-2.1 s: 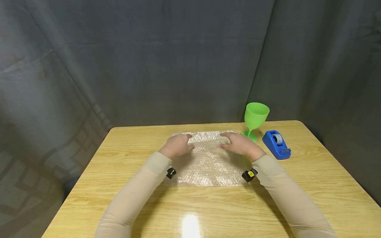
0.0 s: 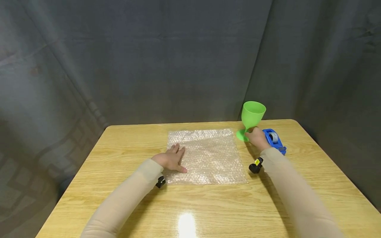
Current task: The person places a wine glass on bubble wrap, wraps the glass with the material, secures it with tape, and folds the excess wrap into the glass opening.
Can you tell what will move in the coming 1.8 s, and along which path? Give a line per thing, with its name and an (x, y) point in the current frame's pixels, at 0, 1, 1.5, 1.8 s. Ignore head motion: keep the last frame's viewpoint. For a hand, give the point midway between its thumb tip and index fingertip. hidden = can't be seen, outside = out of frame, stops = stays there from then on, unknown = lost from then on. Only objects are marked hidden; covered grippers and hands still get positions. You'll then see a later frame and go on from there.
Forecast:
right hand: (251, 133) (250, 129) (250, 128) (250, 123)

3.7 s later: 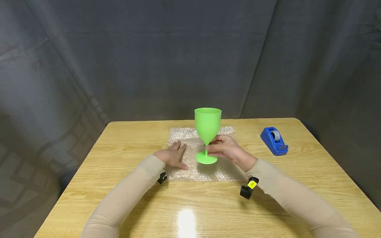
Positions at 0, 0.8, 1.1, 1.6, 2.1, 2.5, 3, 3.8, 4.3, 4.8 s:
green plastic wine glass: (208, 133) (210, 131) (211, 130) (212, 130) (212, 129) (207, 134) (203, 146) (201, 148) stops
clear bubble wrap sheet: (207, 154) (205, 153) (204, 154) (209, 153) (221, 157) stops
right hand: (209, 147) (211, 144) (213, 144) (213, 143) (213, 142) (209, 149) (205, 160) (202, 163) stops

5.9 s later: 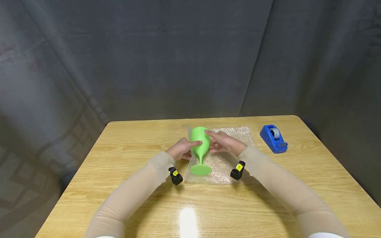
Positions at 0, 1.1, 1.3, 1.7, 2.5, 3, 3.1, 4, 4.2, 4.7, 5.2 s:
green plastic wine glass: (201, 147) (207, 147) (207, 147) (208, 147) (206, 148) (204, 148) (204, 148) (207, 147) (207, 147) (209, 147) (210, 147)

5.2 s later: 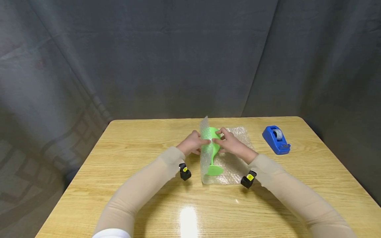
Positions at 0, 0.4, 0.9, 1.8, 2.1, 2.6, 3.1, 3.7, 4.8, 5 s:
green plastic wine glass: (213, 147) (213, 147) (213, 148) (205, 147) stops
clear bubble wrap sheet: (222, 156) (222, 156) (223, 156) (215, 155) (215, 155) (215, 155) (215, 155) (211, 154) stops
left hand: (209, 140) (209, 141) (209, 143) (204, 143) (204, 143) (203, 142) (203, 142) stops
right hand: (217, 138) (217, 141) (218, 141) (213, 140) (210, 142) (211, 141) (211, 141) (207, 141) (211, 138) (211, 138)

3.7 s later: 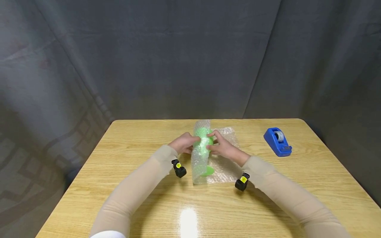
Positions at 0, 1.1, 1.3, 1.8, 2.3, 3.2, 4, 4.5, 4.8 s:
right hand: (209, 142) (213, 139) (212, 139) (213, 139) (214, 139) (215, 141) (217, 143) (214, 145) (214, 145)

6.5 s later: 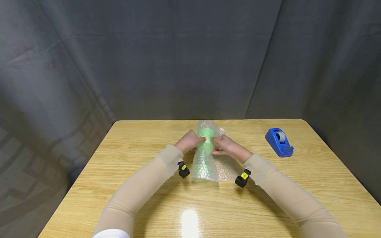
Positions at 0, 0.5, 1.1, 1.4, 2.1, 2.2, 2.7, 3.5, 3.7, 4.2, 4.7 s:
left hand: (205, 142) (199, 136) (203, 143) stops
right hand: (217, 142) (217, 145) (216, 146) (216, 146) (215, 143) (215, 143) (213, 144) (211, 146) (212, 146) (210, 147) (216, 147)

